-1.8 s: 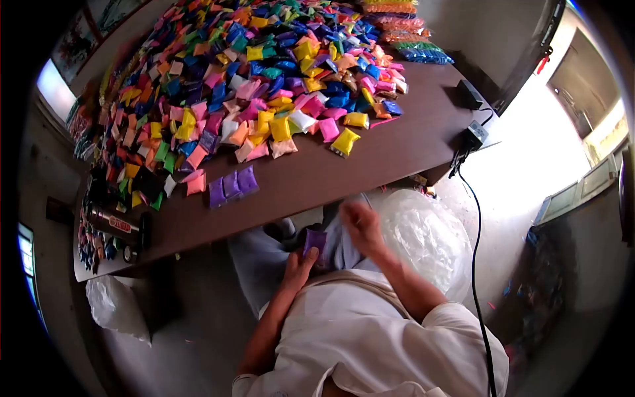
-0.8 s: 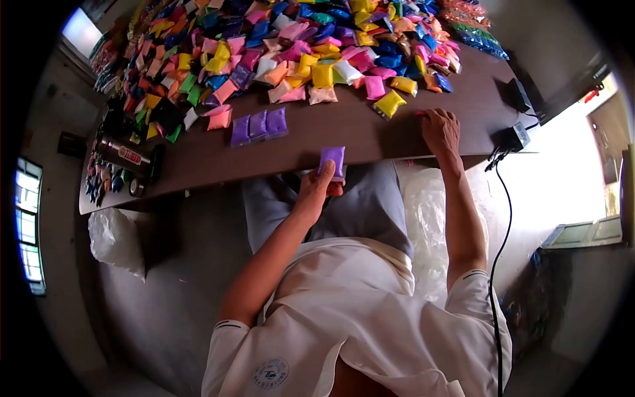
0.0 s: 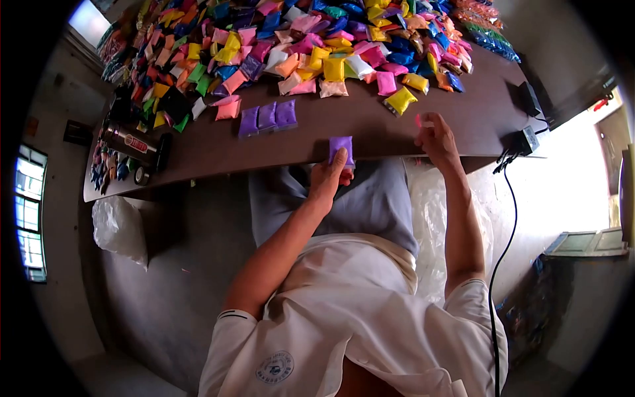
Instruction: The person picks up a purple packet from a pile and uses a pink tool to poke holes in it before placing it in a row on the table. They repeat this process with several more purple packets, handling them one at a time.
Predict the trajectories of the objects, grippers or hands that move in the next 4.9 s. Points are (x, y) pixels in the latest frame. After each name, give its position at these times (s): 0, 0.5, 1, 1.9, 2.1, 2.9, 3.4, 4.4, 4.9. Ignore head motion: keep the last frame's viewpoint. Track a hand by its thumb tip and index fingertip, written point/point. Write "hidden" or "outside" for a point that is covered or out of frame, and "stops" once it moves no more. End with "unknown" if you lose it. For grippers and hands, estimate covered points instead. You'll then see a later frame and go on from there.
thin pink poking tool: (419, 121) (366, 139) (378, 125) (383, 128) (362, 136) (358, 132) (353, 127) (361, 132) (363, 128)
left hand: (343, 148)/(348, 167) (341, 146)/(348, 163) (345, 152)/(348, 164) (345, 154)/(347, 171) (347, 153)/(351, 166) (335, 152)/(343, 165) (333, 151)/(342, 167) (331, 151)/(339, 170) (327, 151)/(336, 169)
right hand: (423, 126)/(423, 125) (381, 159)/(365, 123) (371, 122)/(362, 132) (360, 135)/(364, 134) (344, 143)/(348, 138) (347, 136)/(349, 131) (342, 130)/(344, 127) (351, 132)/(354, 128) (352, 129)/(355, 125)

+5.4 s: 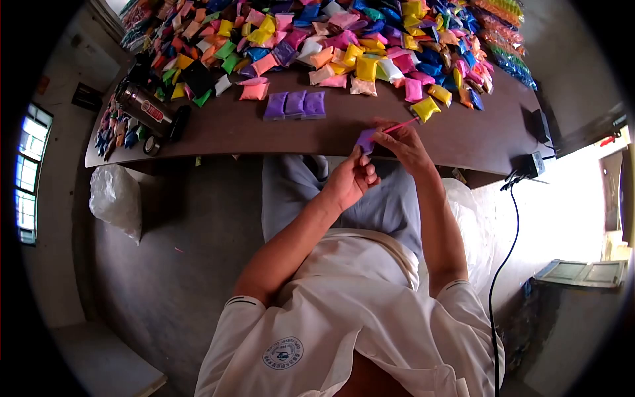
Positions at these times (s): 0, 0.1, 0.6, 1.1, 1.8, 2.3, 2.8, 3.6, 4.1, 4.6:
thin pink poking tool: (397, 126) (395, 124) (401, 124) (392, 130) (382, 112) (382, 122) (392, 123) (395, 122) (395, 119) (403, 128)
left hand: (354, 143)/(360, 162) (354, 142)/(361, 163) (359, 145)/(362, 164) (353, 141)/(357, 163) (347, 146)/(358, 170) (366, 149)/(372, 169) stops
right hand: (380, 129)/(377, 127) (377, 128)/(374, 129) (387, 120)/(384, 120) (373, 142)/(376, 139) (375, 130)/(375, 129) (370, 132)/(372, 125) (376, 135)/(374, 131) (379, 124)/(381, 122) (379, 120)/(382, 120) (390, 126)/(394, 124)

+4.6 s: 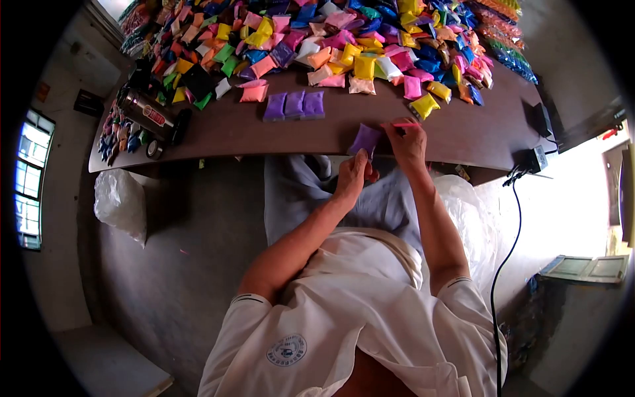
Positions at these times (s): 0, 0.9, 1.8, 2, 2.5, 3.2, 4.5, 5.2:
purple packet: (365, 140) (363, 140) (364, 141) (363, 138) (356, 119) (337, 105) stops
thin pink poking tool: (402, 125) (393, 139) (407, 136) (388, 139) (376, 112) (351, 95) (397, 36) (435, 81)
purple packet: hidden hidden hidden hidden hidden (389, 31) (389, 31) (404, 81)
left hand: (364, 146)/(368, 168) (364, 145)/(369, 166) (362, 148)/(365, 168) (362, 145)/(367, 166) (351, 146)/(354, 167) (345, 157)/(346, 175) (348, 175)/(347, 185) (348, 165)/(347, 175)
right hand: (389, 123)/(393, 122) (378, 136)/(383, 136) (388, 131)/(393, 133) (373, 138)/(378, 137) (363, 113)/(369, 113) (342, 98)/(348, 96) (390, 35)/(392, 32) (417, 71)/(412, 74)

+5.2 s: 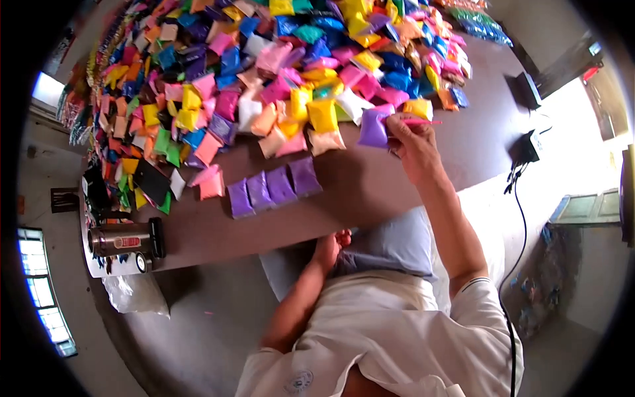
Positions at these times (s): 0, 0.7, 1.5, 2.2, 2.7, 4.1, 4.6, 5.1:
thin pink poking tool: (418, 122) (403, 191) (392, 202) (399, 214) (405, 200) (377, 189) (376, 203) (377, 211)
purple packet: (376, 126) (371, 200) (358, 206) (357, 211) (358, 210) (356, 209) stops
left hand: (337, 220)/(340, 230) (359, 222)/(360, 234) (347, 210)/(369, 223) (354, 219)/(368, 244) (356, 219)/(364, 244) (359, 219)/(362, 246) (356, 218)/(360, 247) (354, 221)/(361, 249)
right hand: (392, 115)/(386, 118) (379, 188)/(383, 184) (372, 198)/(375, 195) (378, 208)/(382, 204) (387, 190)/(391, 190) (363, 189)/(367, 187) (362, 199)/(365, 198) (359, 210)/(364, 208)

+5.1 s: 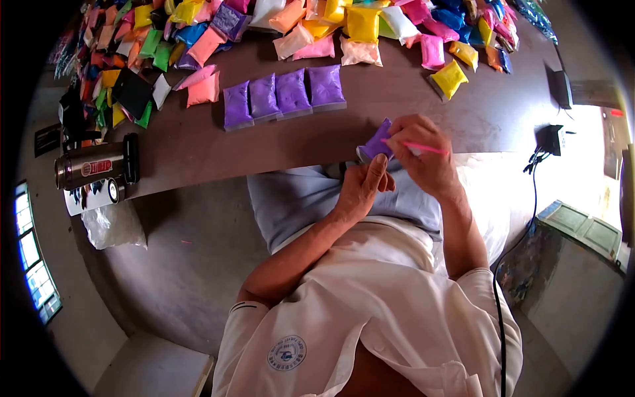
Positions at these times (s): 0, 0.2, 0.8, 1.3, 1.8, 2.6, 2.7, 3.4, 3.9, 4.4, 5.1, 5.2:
thin pink poking tool: (416, 147) (410, 148) (423, 142) (401, 147) (439, 130) (421, 159) (427, 154) (439, 149) (437, 123) (402, 109) (416, 147) (419, 144)
purple packet: (377, 143) (377, 141) (380, 148) (376, 139) (385, 141) (387, 137) (386, 137) (391, 138) (399, 146) (380, 145) (381, 135) (381, 135)
left hand: (381, 153)/(380, 188) (385, 152)/(380, 188) (382, 156)/(379, 190) (386, 152)/(387, 181) (380, 151)/(379, 186) (384, 146)/(382, 184) (387, 145)/(384, 183) (366, 135)/(367, 176) (358, 138)/(368, 182) (379, 154)/(380, 185) (382, 149)/(383, 183) (383, 149)/(383, 182)
right hand: (393, 140)/(401, 139) (392, 139)/(399, 139) (400, 132)/(407, 131) (386, 141)/(392, 140) (414, 122)/(421, 122) (404, 141)/(411, 143) (410, 136)/(417, 138) (416, 155)/(416, 152) (415, 132)/(415, 132) (383, 128)/(386, 125) (397, 135)/(405, 134) (398, 133)/(405, 131)

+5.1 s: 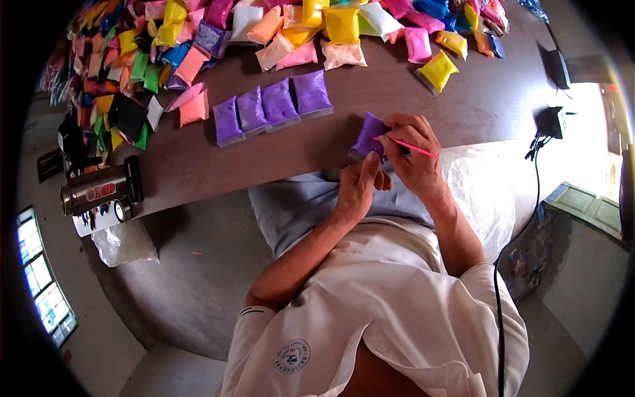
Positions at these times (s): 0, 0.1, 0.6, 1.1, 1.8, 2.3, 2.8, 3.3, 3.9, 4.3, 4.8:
thin pink poking tool: (407, 146) (409, 143) (403, 145) (421, 135) (401, 157) (408, 162) (411, 123) (374, 92) (377, 89) outside outside
purple packet: (371, 137) (371, 136) (371, 136) (373, 138) (371, 137) (374, 134) (381, 114) (346, 88) (338, 89) stops
left hand: (372, 152)/(378, 184) (374, 151)/(378, 184) (374, 151)/(378, 185) (373, 153)/(374, 187) (374, 152)/(376, 186) (374, 152)/(374, 186) (373, 153)/(371, 180) (372, 154)/(370, 172) (373, 157)/(373, 171) (375, 158)/(372, 172) (370, 160)/(366, 174)
right hand: (386, 136)/(394, 134) (387, 133)/(394, 131) (381, 141)/(389, 136) (394, 133)/(402, 130) (379, 146)/(388, 143) (385, 150)/(393, 150) (391, 118)/(398, 117) (353, 90)/(362, 88) (356, 90)/(361, 88) outside outside

